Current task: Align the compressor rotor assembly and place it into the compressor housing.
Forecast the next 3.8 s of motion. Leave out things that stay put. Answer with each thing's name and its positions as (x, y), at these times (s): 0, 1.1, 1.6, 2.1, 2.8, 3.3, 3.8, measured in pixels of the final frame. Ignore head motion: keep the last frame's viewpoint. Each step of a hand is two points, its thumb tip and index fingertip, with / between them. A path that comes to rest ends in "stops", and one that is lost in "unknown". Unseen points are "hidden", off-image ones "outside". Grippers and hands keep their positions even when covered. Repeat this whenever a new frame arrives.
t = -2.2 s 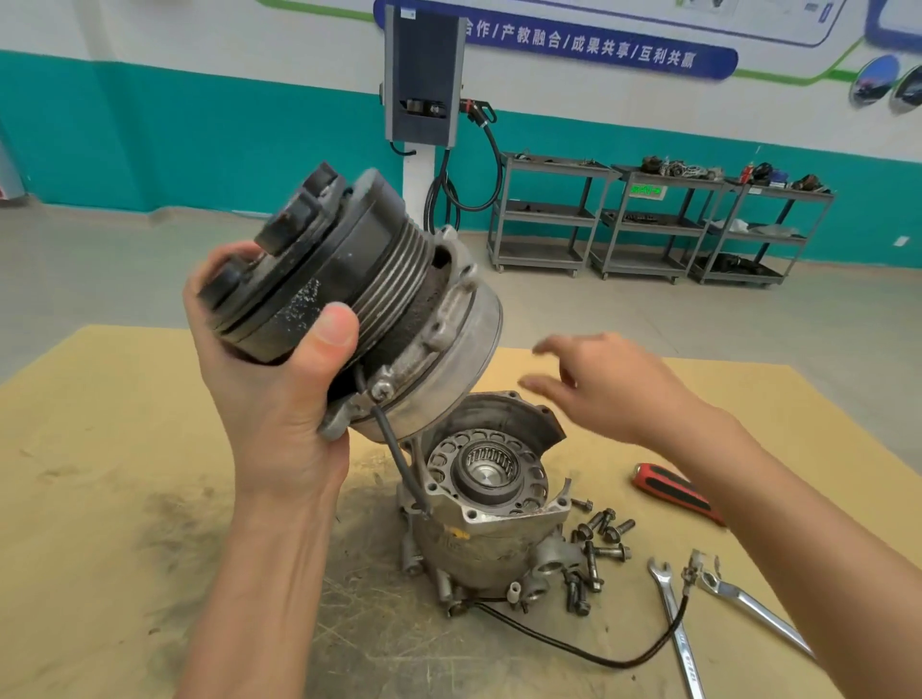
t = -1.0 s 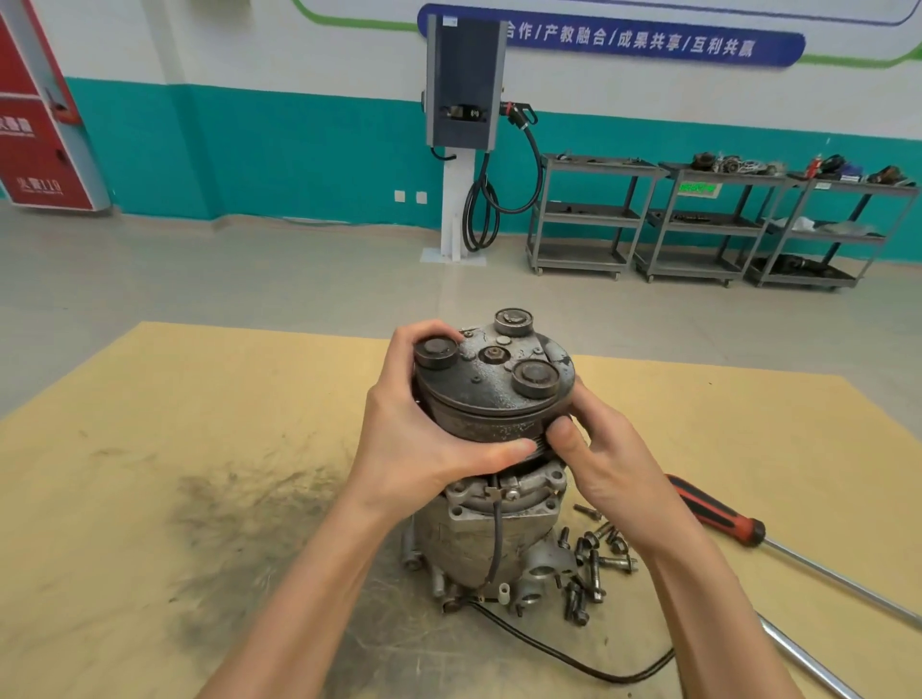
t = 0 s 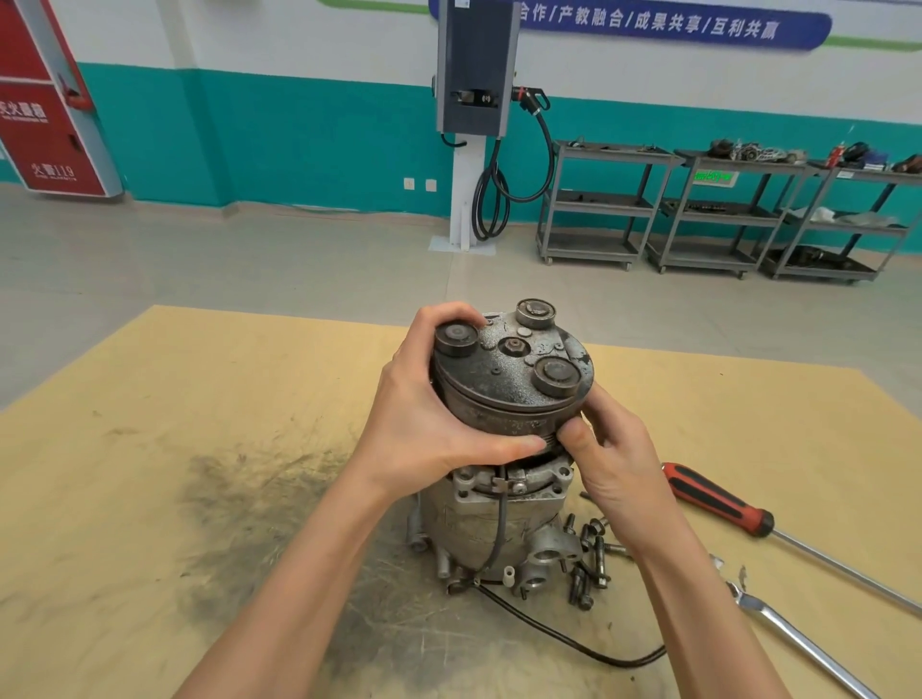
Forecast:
left hand: (539, 437)/(487, 321) (525, 393)/(480, 320) (516, 401)/(475, 318) (519, 422)/(471, 315) (520, 396)/(488, 313) (517, 393)/(486, 319) (533, 445)/(478, 309)
right hand: (559, 413)/(519, 367) (537, 398)/(546, 313) (531, 399)/(542, 314) (532, 400)/(543, 312) (538, 409)/(545, 319) (537, 404)/(547, 316) (532, 403)/(566, 294)

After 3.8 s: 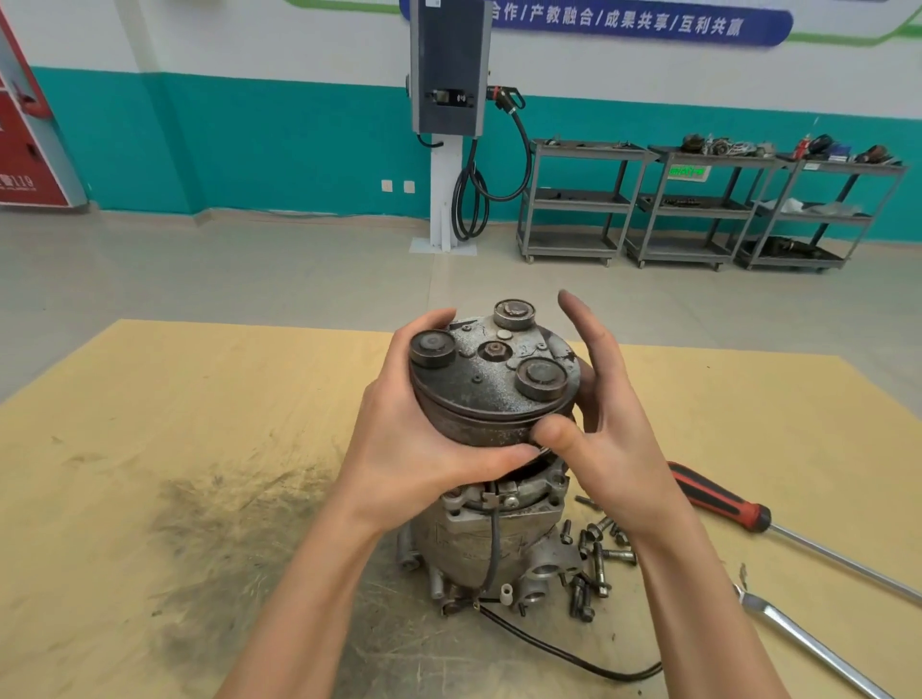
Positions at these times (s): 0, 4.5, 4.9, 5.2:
right hand: (527, 415)/(556, 295) (463, 488)/(483, 440) (464, 490)/(465, 435) (458, 488)/(481, 446)

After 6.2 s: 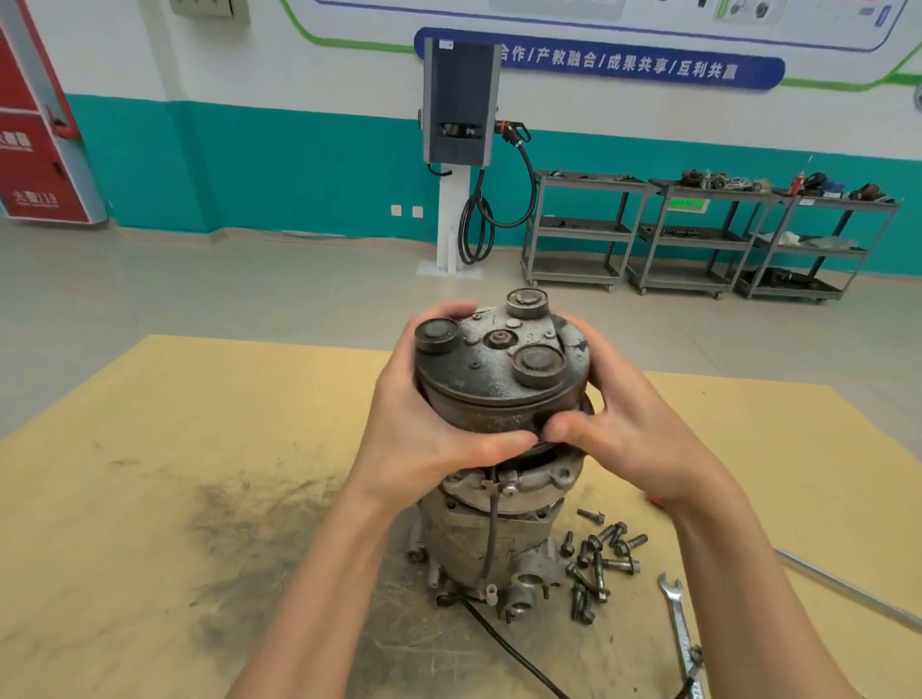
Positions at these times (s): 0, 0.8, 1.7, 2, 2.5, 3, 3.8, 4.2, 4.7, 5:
compressor rotor assembly with black pulley: (501, 392) (503, 411) (506, 427) (508, 420) (509, 426) (509, 427) (509, 427) (504, 430) stops
left hand: (526, 432)/(475, 310) (516, 445)/(483, 340) (524, 462)/(487, 357) (531, 457)/(487, 349) (536, 462)/(489, 353) (534, 463)/(490, 353) (532, 470)/(489, 358) (405, 380)/(420, 331) (418, 413)/(449, 403) (419, 446)/(427, 406)
right hand: (535, 420)/(518, 314) (531, 421)/(525, 344) (533, 431)/(530, 361) (537, 426)/(534, 354) (539, 430)/(533, 361) (536, 429)/(536, 363) (537, 443)/(531, 364) (595, 416)/(564, 363) (569, 439)/(555, 399) (561, 442)/(554, 401)

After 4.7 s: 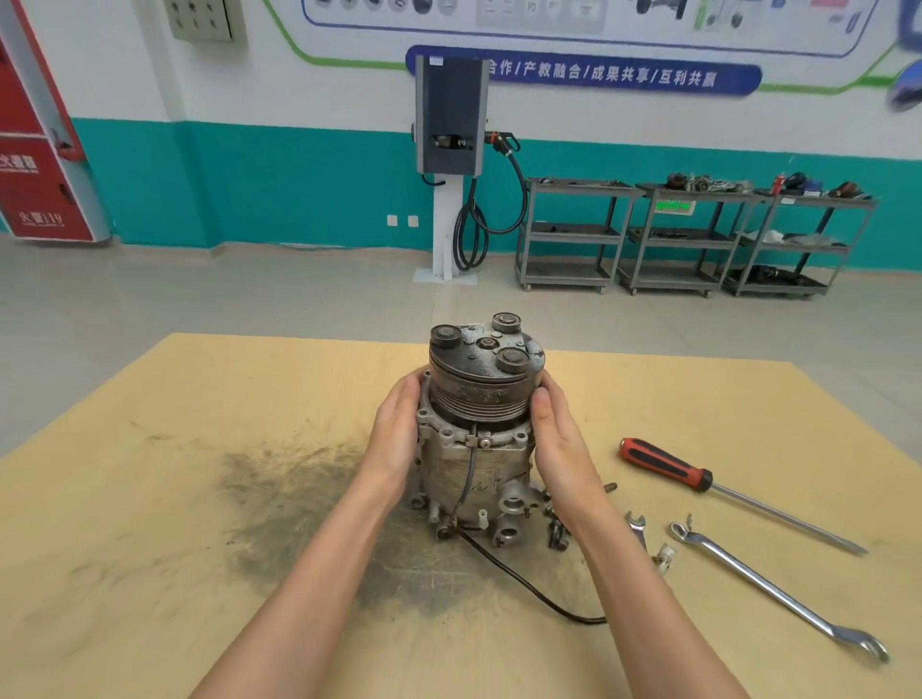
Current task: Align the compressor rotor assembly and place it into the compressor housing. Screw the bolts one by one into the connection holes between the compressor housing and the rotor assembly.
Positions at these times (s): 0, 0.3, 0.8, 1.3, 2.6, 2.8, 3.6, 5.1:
left hand: (415, 378)/(442, 372) (416, 397)/(422, 371) (430, 425)/(419, 381) (426, 418)/(423, 382) (429, 377)/(439, 374) (430, 379)/(441, 379) (431, 373)/(441, 383) (421, 471)/(409, 432)
right hand: (537, 387)/(530, 363) (531, 390)/(529, 365) (531, 391)/(528, 366) (535, 380)/(526, 369) (545, 385)/(520, 370) (545, 385)/(522, 370) (536, 386)/(524, 372) (551, 522)/(557, 503)

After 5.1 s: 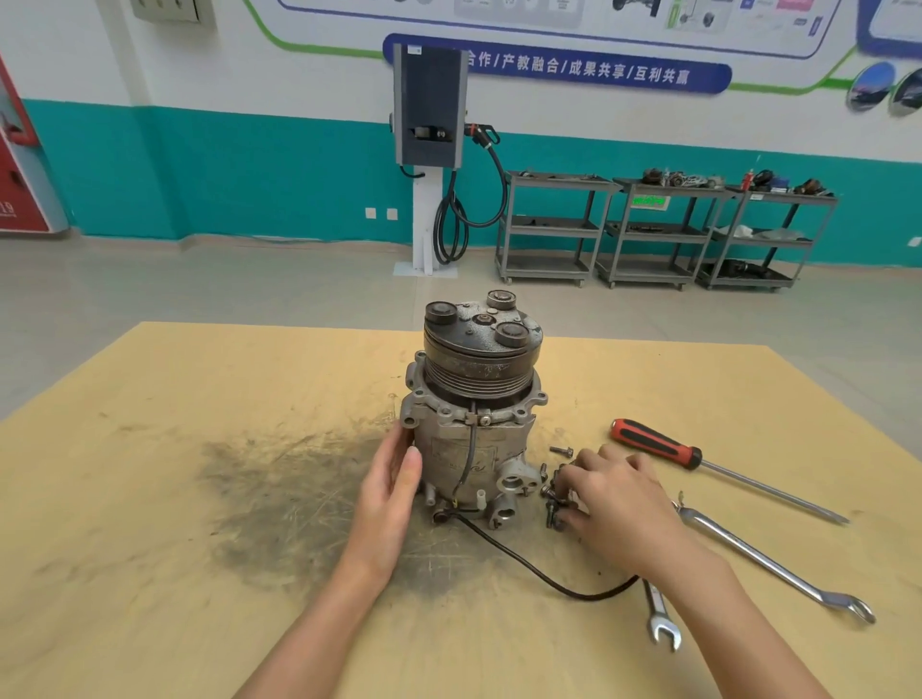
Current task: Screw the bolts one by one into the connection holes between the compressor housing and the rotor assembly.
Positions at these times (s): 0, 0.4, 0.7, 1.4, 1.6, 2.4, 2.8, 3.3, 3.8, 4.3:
left hand: (416, 453)/(401, 415) (404, 438)/(403, 412) (409, 435)/(407, 414) (414, 445)/(410, 415) (412, 443)/(410, 415) (468, 479)/(415, 406) (474, 483)/(418, 409) (466, 494)/(421, 413) stops
right hand: (547, 502)/(552, 483) (539, 513)/(565, 491) (551, 492)/(573, 483) (512, 402)/(524, 390) (527, 399)/(520, 385) (508, 398)/(523, 393) (510, 393)/(523, 395) (506, 395)/(529, 395) (500, 393)/(538, 405) (511, 392)/(527, 401)

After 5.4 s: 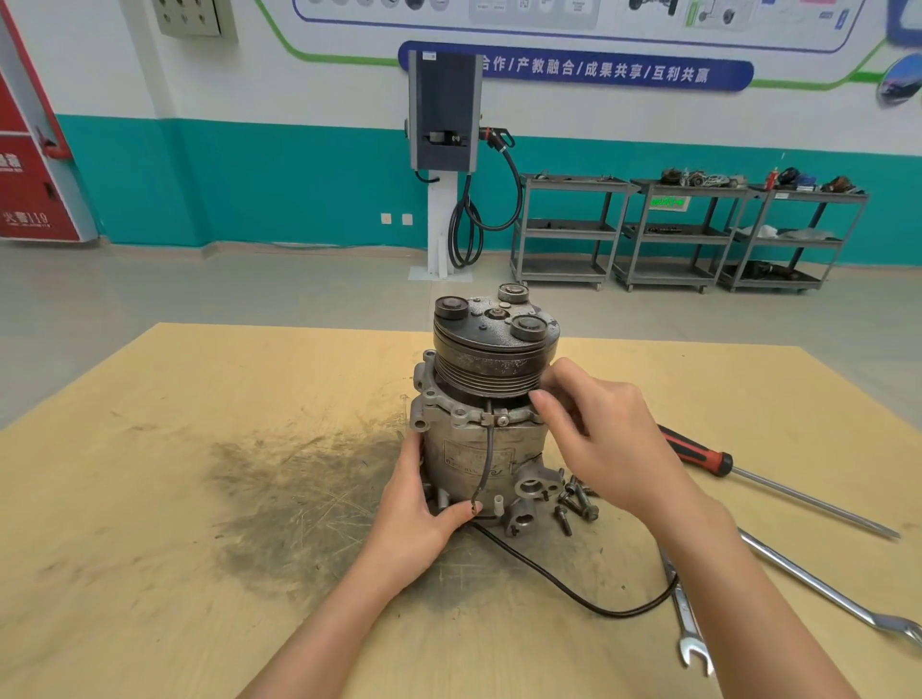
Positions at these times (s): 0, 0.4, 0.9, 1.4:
right hand: (533, 394)/(545, 406) (514, 400)/(556, 409) (505, 403)/(563, 415) (532, 387)/(544, 405)

